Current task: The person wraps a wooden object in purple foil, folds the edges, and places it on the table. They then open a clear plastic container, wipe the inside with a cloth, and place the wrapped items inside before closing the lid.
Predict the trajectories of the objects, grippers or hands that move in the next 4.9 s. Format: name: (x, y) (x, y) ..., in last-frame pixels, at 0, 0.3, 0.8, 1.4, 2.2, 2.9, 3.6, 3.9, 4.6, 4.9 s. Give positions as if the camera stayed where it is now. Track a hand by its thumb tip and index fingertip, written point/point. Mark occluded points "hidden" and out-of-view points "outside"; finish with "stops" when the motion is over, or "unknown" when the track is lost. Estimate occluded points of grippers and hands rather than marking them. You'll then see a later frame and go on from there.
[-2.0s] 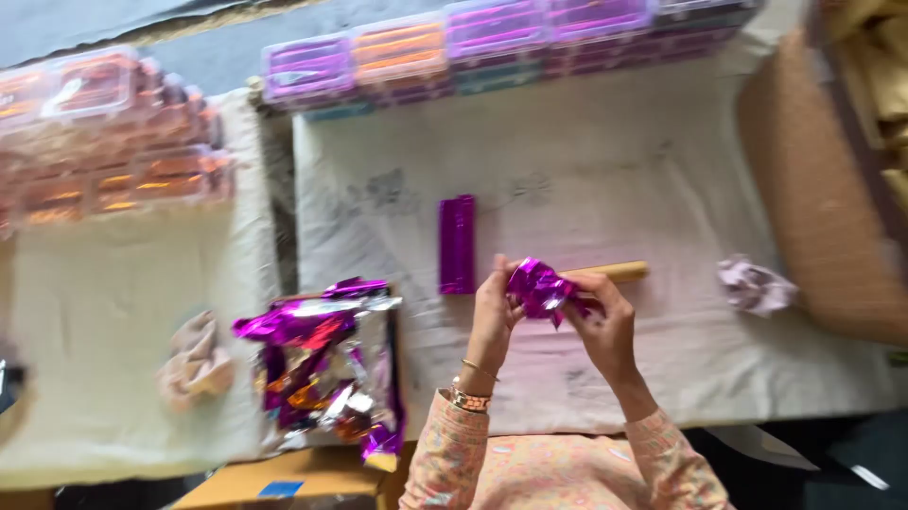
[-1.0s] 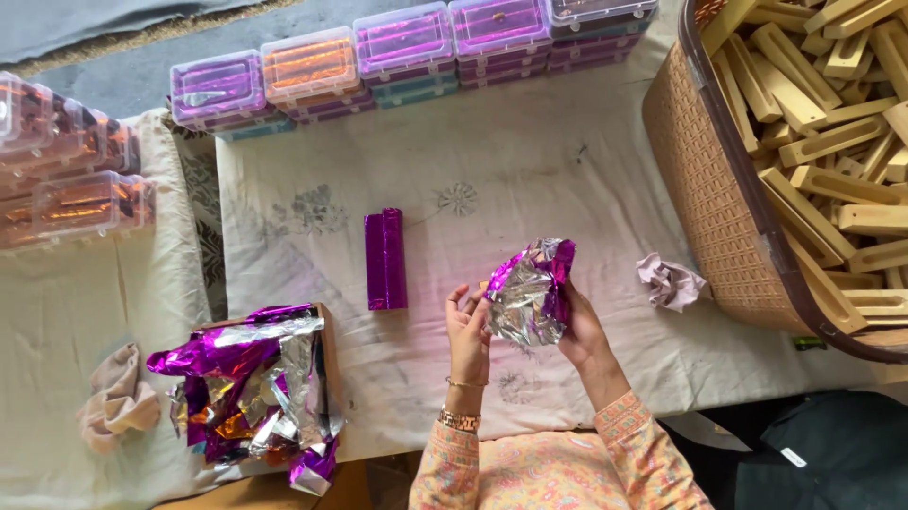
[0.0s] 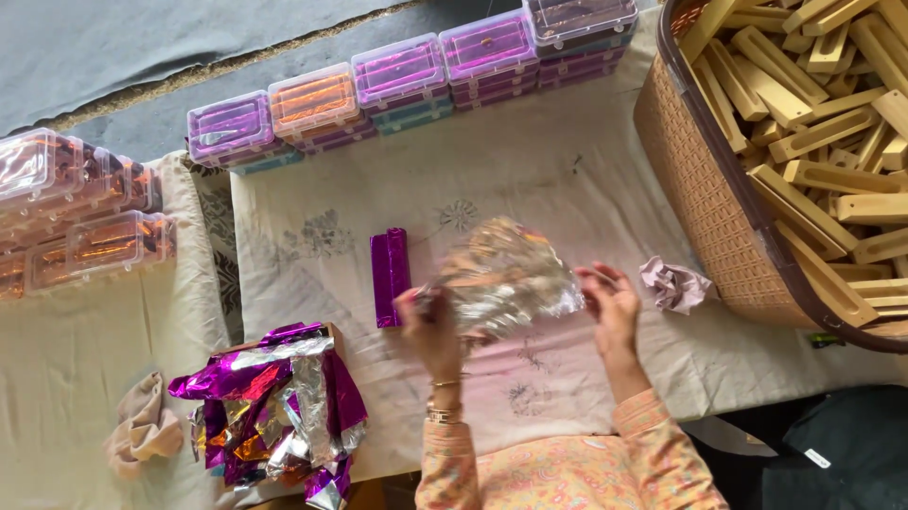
purple and silver foil sheet: (505, 279) (495, 292) (505, 310) (531, 322) (463, 292) (507, 276) stops
wooden block: (540, 287) (540, 287) hidden hidden (535, 294) (448, 323) (532, 305) (526, 311) (515, 316) (516, 316)
left hand: (442, 289)/(423, 291) (446, 290)/(421, 287) (449, 304)/(441, 296) (506, 319)/(465, 282) (490, 332)/(480, 313) (535, 323)/(530, 308) (512, 339)/(487, 315) (505, 338)/(480, 300) (510, 331)/(499, 316) (506, 340)/(497, 314)
right hand: (594, 278)/(602, 264) (610, 276)/(612, 265) (564, 287)/(569, 267) (549, 276)/(541, 261) (553, 300)/(541, 283) (476, 339)/(466, 312) (549, 319)/(544, 295) (546, 321)/(537, 299) (548, 326)/(526, 302) (550, 326)/(536, 302)

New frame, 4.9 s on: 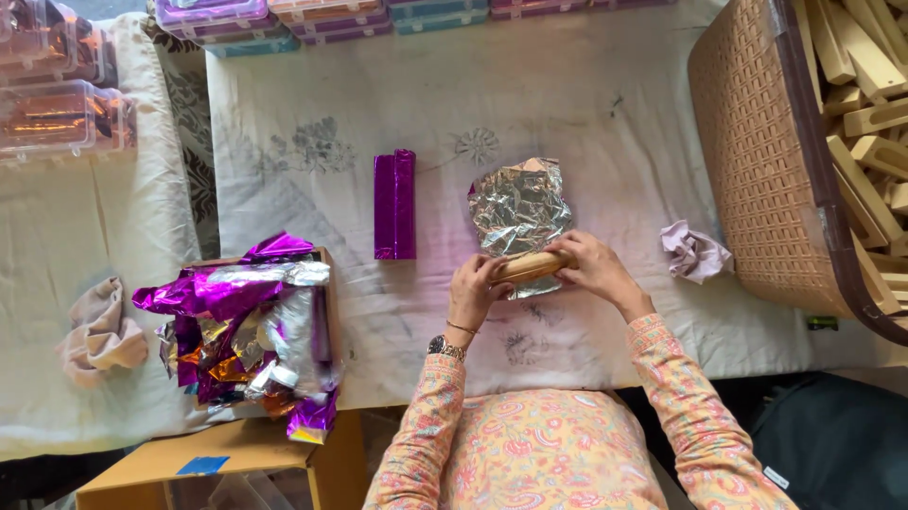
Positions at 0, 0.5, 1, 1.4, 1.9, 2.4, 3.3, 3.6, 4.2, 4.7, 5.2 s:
purple and silver foil sheet: (521, 224) (518, 215) (525, 217) (529, 225) (531, 226) (534, 221) (529, 227) (529, 229) (528, 230) (533, 238) (532, 242)
left hand: (511, 287)/(506, 260) (537, 299)/(520, 261) (524, 275)/(522, 265) (526, 274)/(524, 261) (536, 283)/(537, 262) (534, 276)/(538, 258) (531, 273)/(531, 250) (532, 271)/(525, 235) (526, 273)/(522, 247) (531, 272)/(515, 253) (528, 271)/(510, 239)
right hand: (560, 277)/(549, 251) (563, 273)/(551, 246) (552, 279)/(552, 252) (555, 269)/(556, 258) (555, 266)/(558, 255) (555, 258)/(556, 246) (553, 271)/(550, 249) (552, 272)/(548, 246) (549, 271)/(551, 241) (558, 268)/(561, 243) (559, 262)/(559, 234)

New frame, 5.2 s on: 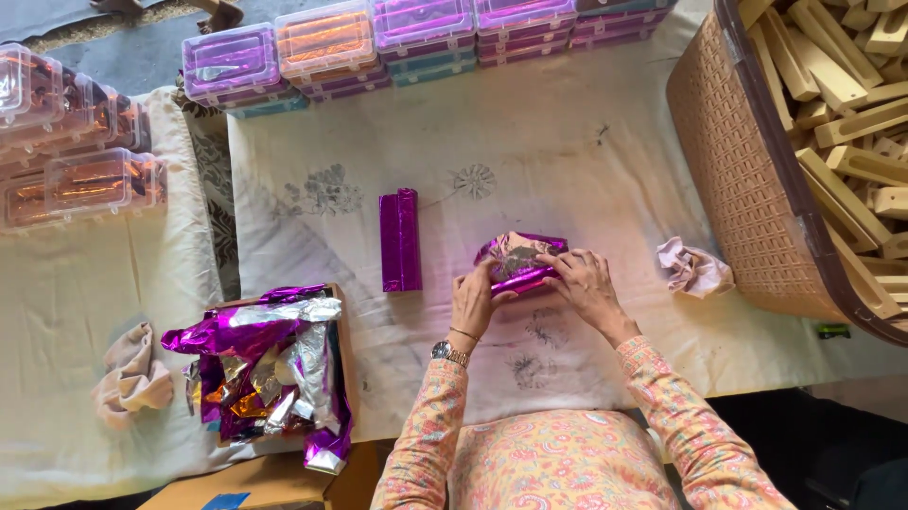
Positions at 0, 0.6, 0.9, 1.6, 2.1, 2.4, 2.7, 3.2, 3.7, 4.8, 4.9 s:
left hand: (517, 292)/(498, 263) (507, 286)/(496, 274) (503, 294)/(489, 276) (494, 282)/(480, 269) (510, 263)/(501, 250) (510, 274)/(507, 273) (512, 289)/(515, 270) (509, 285)/(510, 265) stops
right hand: (545, 281)/(543, 255) (546, 285)/(544, 258) (544, 280)/(543, 259) (545, 280)/(543, 251) (544, 281)/(542, 262) (541, 282)/(542, 262) (544, 280)/(545, 262) (543, 270)/(539, 256) (572, 244)/(582, 239) (528, 280)/(520, 253) (533, 276)/(528, 258)

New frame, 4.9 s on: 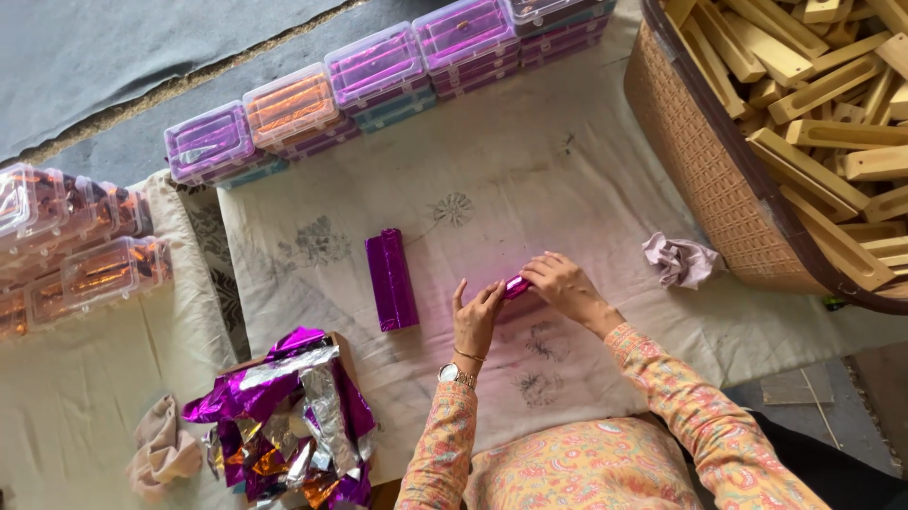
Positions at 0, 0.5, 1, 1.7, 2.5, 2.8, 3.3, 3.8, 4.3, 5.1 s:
purple and silver foil sheet: (516, 286) (504, 295) (518, 289) (440, 259) (419, 260) (418, 260) (417, 262) (419, 265) (418, 257) (418, 257)
small pale lilac cloth: (681, 261) (681, 261) (681, 261) (681, 261) (681, 261) (681, 261) (681, 261) (681, 261) (712, 252) (548, 281)
left hand: (506, 298)/(504, 280) (478, 317)/(473, 311) (516, 303)/(509, 281) (447, 275)/(431, 271) (432, 272)/(411, 272) (432, 273)/(412, 270) (430, 274)/(411, 272) (432, 279)/(408, 275) (413, 286)/(398, 280) (285, 468)/(279, 443)
right hand: (530, 288)/(522, 271) (532, 287)/(526, 273) (535, 288)/(524, 275) (542, 287)/(546, 259) (545, 286)/(548, 261) (544, 287)/(548, 262) (545, 288)/(548, 262) (545, 288)/(548, 263) (651, 251)/(656, 232) (571, 278)/(563, 269)

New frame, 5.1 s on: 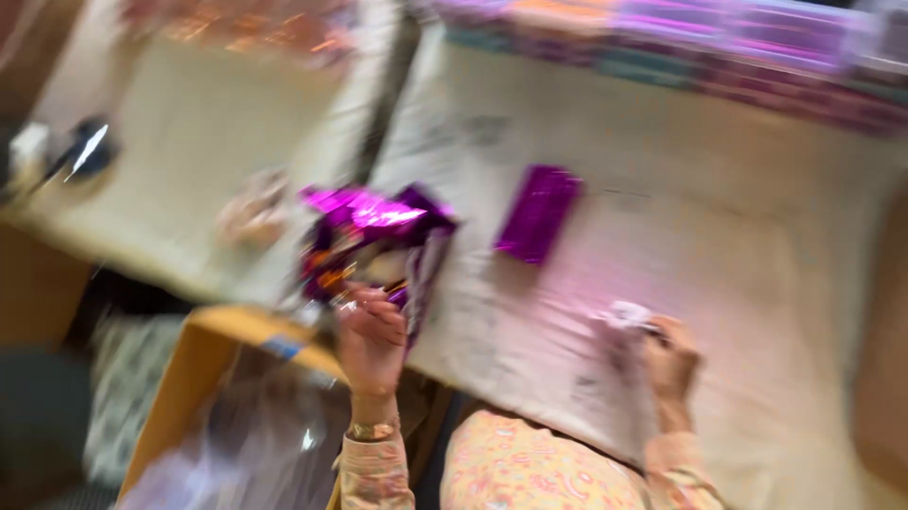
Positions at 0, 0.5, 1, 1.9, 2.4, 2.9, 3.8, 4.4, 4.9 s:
small pale lilac cloth: (633, 320) (662, 299) (671, 298) (719, 330) (657, 314) (594, 286) (625, 296) (617, 295) (592, 286)
empty clear hinged plastic container: hidden (274, 407) (275, 394) (648, 275) (630, 270) (636, 275) stops
left hand: (340, 309)/(348, 286) (326, 375)/(277, 370) (265, 389)/(281, 390) (603, 330)/(612, 322) (592, 326)/(577, 275) (591, 334)/(574, 274) stops
right hand: (654, 333)/(654, 320) (683, 279)/(683, 276) (676, 284)/(671, 285) (717, 329)/(734, 319) (661, 332)/(663, 313) (599, 294)/(591, 279) (633, 301)/(625, 288) (622, 304)/(611, 296) (606, 290)/(600, 280)

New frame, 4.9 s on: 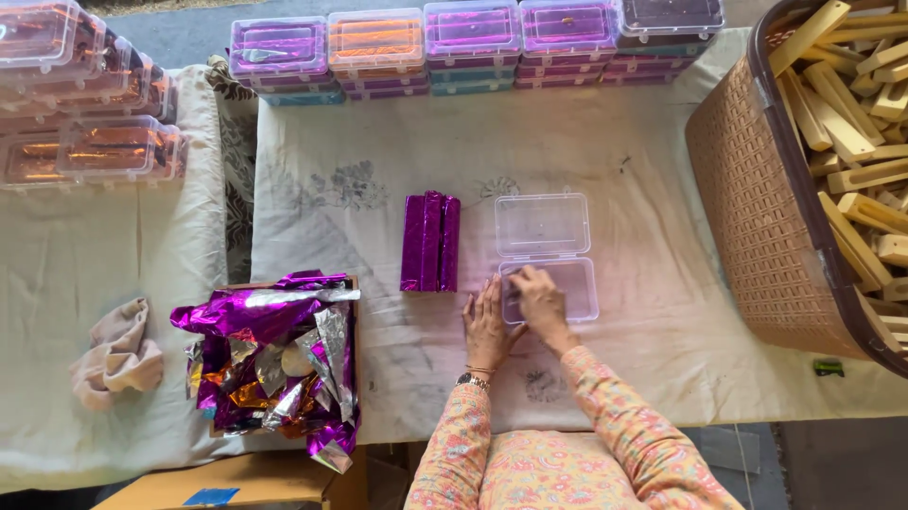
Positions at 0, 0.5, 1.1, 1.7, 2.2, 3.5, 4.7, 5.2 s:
small pale lilac cloth: (515, 285) (528, 282) (559, 296) (520, 277) (507, 282) (520, 269) (535, 272) (529, 294)
right hand: (527, 283)/(518, 277) (536, 282)/(527, 273) (559, 310)/(556, 309) (519, 287)/(516, 278) (516, 293)/(503, 284) (524, 276)/(514, 272) (539, 276)/(527, 272) (535, 306)/(526, 305)

